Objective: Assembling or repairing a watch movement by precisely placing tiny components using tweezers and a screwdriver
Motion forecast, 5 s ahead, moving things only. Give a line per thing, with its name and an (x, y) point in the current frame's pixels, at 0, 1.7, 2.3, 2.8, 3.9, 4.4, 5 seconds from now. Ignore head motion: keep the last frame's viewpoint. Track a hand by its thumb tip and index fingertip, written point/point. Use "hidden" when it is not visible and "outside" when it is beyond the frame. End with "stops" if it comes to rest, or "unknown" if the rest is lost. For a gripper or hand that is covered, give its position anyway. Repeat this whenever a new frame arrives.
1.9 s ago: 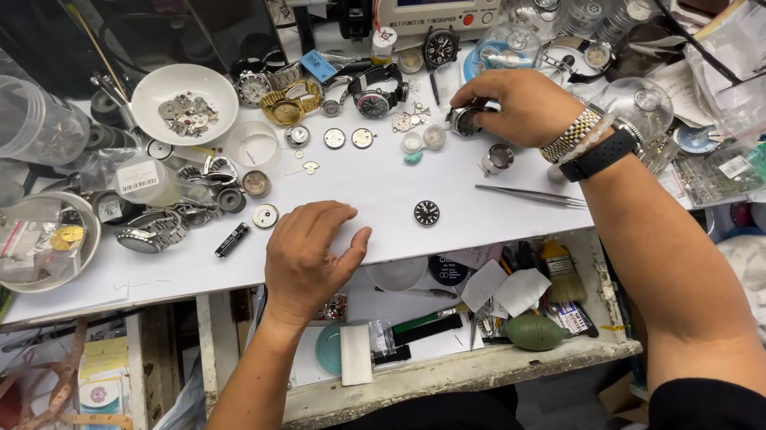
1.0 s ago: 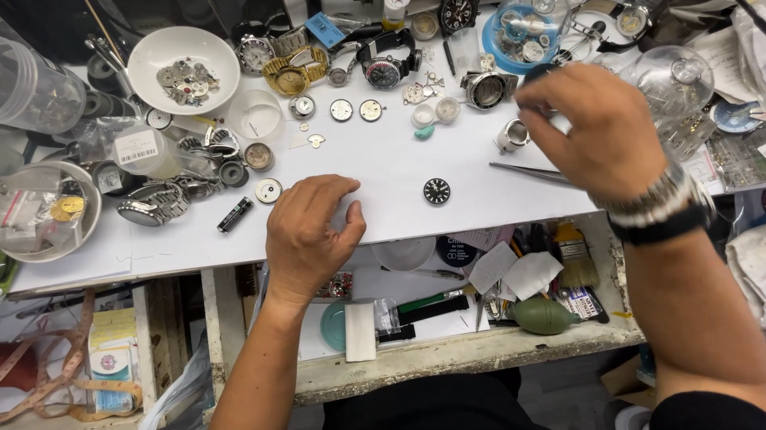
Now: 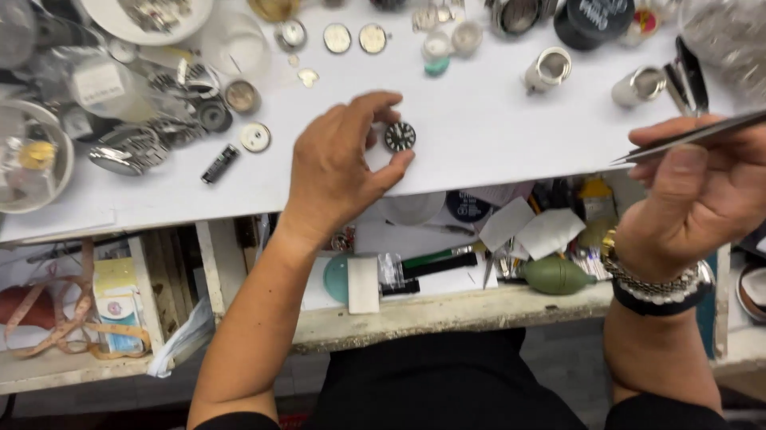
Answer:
steel tweezers: (694, 136) (579, 117) stops
small clear zip bag: hidden hidden (429, 259) (430, 259) (420, 130) stops
right hand: (700, 144)/(689, 126) (401, 267)/(402, 264) (453, 249)/(449, 239) (438, 263)/(433, 253) (436, 120)/(453, 89) (547, 165)/(551, 164) (587, 239)/(607, 220)

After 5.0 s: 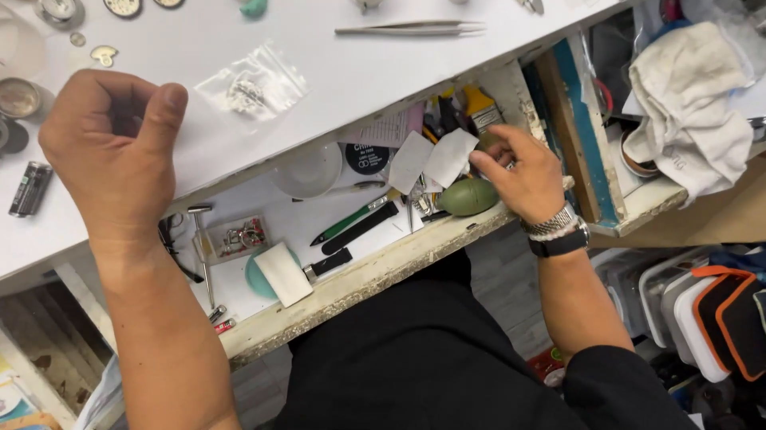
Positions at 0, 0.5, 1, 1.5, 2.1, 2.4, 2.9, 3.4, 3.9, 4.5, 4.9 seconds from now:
watch hand remover with black knob: hidden hidden hidden hidden hidden hidden hidden hidden hidden (429, 16) (364, 61)
creased white paper piece: (451, 158) (498, 106) (463, 99) (465, 95) hidden hidden hidden hidden hidden hidden hidden
left hand: (176, 82)/(155, 107) (181, 81)/(160, 107) (185, 79)/(166, 105) (187, 78)/(163, 102) (197, 87)/(174, 107) (195, 87)/(175, 110) (194, 86)/(178, 111) (185, 98)/(169, 122) (183, 97)/(170, 119) (169, 86)/(150, 102) (233, 114)/(196, 39)
right hand: (475, 153)/(489, 130) (520, 101)/(524, 83) (469, 117)/(467, 113) (505, 86)/(496, 79) (390, 166)/(399, 115) (384, 160)/(398, 112) (388, 166)/(391, 139) outside outside outside (368, 70)/(365, 37)

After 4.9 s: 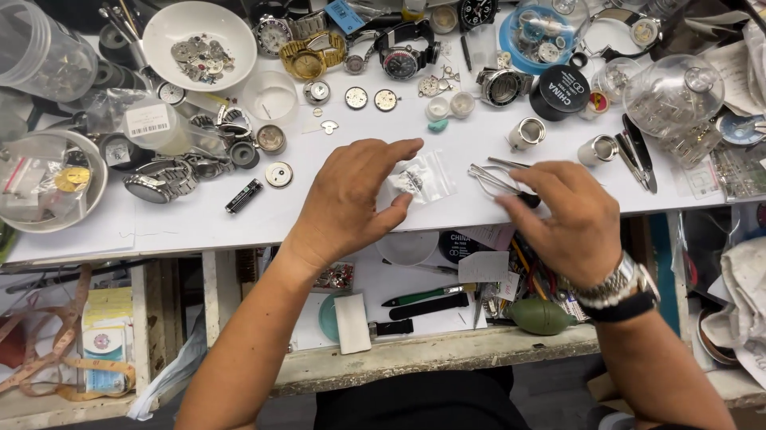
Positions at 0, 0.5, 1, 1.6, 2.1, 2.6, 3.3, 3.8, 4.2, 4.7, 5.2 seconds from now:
steel tweezers: (517, 166) (517, 166) (517, 166) (541, 172) (542, 167) (544, 167) (541, 164) (572, 176) stops
small clear zip bag: (420, 179) (422, 176) (376, 152) (373, 135) (373, 135) (373, 135) (373, 135) (373, 135) (373, 135) (369, 152) (438, 168)
watch hand remover with black knob: (503, 184) (508, 184) (507, 182) (507, 182) (507, 182) (507, 182) (507, 182) (509, 180) (509, 179) (520, 178) (527, 171)
left hand: (405, 194)/(415, 147) (410, 202)/(414, 147) (348, 171)/(353, 136) (411, 193)/(409, 142) (399, 196)/(413, 144) (409, 197)/(421, 151) (404, 201)/(397, 142) (412, 201)/(427, 145) (418, 204)/(424, 141) (357, 183)/(353, 177) (422, 193)/(414, 192)
right hand: (505, 192)/(513, 170) (511, 195)/(520, 180) (530, 179)/(543, 167) (549, 175)/(552, 161) (549, 172)/(552, 160) (549, 172)/(555, 158) (542, 181)/(554, 172) (509, 194)/(528, 179) (507, 190)/(526, 172) (537, 174)/(552, 168) (524, 171)/(541, 145)

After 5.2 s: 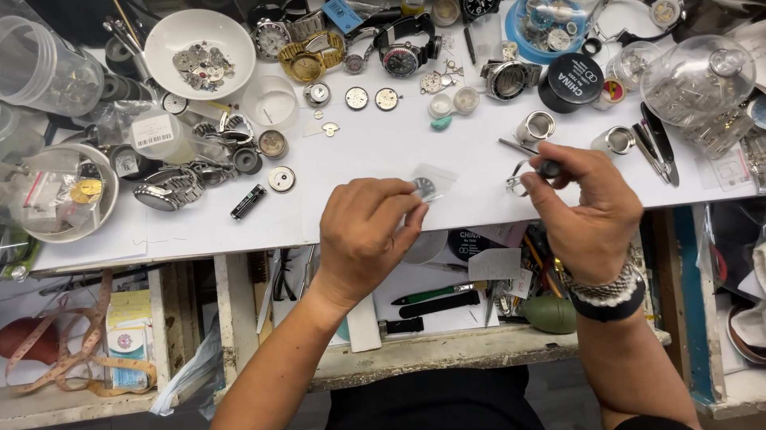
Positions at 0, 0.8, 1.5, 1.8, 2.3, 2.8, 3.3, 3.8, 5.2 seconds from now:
small clear zip bag: (429, 185) (398, 180) (405, 172) (411, 176) (377, 187) hidden hidden hidden hidden
watch hand remover with black knob: (533, 174) (524, 170) (512, 160) (520, 156) (450, 172) (443, 172) (433, 178) (430, 180) (440, 176)
left hand: (422, 201)/(414, 200) (424, 204)/(407, 165) (424, 200)/(409, 164) (425, 202)/(416, 159) (419, 205)/(404, 158) (422, 207)/(391, 140) (417, 207)/(387, 139) stops
right hand: (529, 174)/(547, 147) (503, 201)/(516, 151) (486, 189)/(515, 137) (491, 182)/(520, 135) (432, 205)/(436, 153) (427, 206)/(428, 153) (419, 207)/(416, 164) (417, 208)/(413, 164) (427, 206)/(426, 159)

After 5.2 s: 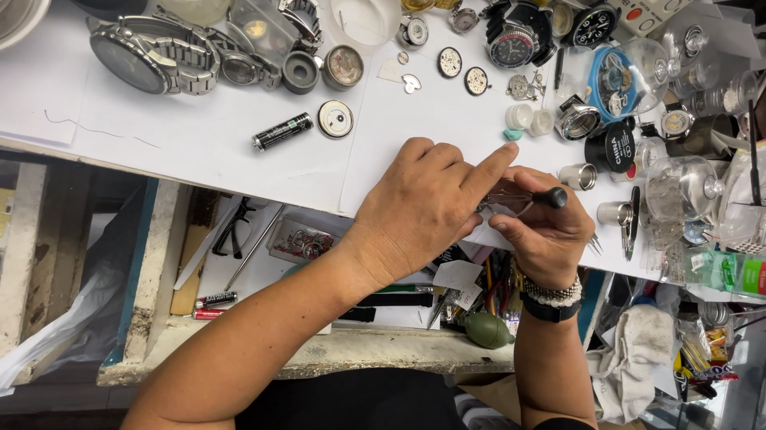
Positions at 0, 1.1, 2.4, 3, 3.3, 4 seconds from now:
small clear zip bag: hidden hidden hidden (482, 204) (527, 143) hidden
watch hand remover with black knob: (524, 198) (522, 199) (526, 198) (536, 195) (565, 151) (504, 80)
left hand: (478, 214)/(510, 147) (484, 220)/(513, 145) (480, 215)/(513, 147) (493, 227)/(518, 133) (504, 224)/(494, 93) (505, 203)/(465, 73)
right hand: (496, 222)/(524, 177) (490, 219)/(516, 178) (494, 216)/(519, 179) (503, 213)/(532, 176) (529, 168)/(567, 132) (470, 111)/(500, 63)

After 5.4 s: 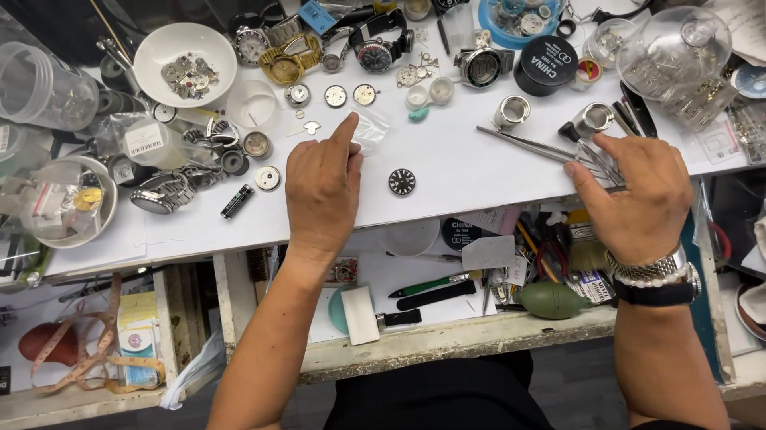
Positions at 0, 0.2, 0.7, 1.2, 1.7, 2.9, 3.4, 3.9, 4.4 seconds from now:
black watch dial with movement: (401, 182) (401, 182) (401, 182) (401, 182) (401, 182) (404, 176) (378, 161) (382, 164) (406, 180)
steel tweezers: (545, 150) (545, 150) (525, 131) (604, 123) (573, 157) (532, 217) (485, 222) (489, 221) (462, 204)
small clear zip bag: (367, 129) (356, 129) (331, 193) (280, 214) hidden hidden hidden hidden hidden
left hand: (350, 150)/(352, 119) (343, 149)/(342, 124) (317, 227)/(286, 199) (286, 256)/(259, 237) (331, 266)/(337, 268) (408, 188)/(400, 139) (374, 168)/(368, 132) (383, 178)/(380, 139) (411, 193)/(403, 159)
right hand: (573, 162)/(600, 139) (573, 160)/(603, 140) (536, 139)/(548, 129) (573, 141)/(569, 141) (562, 153)/(544, 151) (504, 194)/(505, 178) (457, 208)/(464, 190) (459, 201)/(462, 178) (416, 186)/(429, 152)

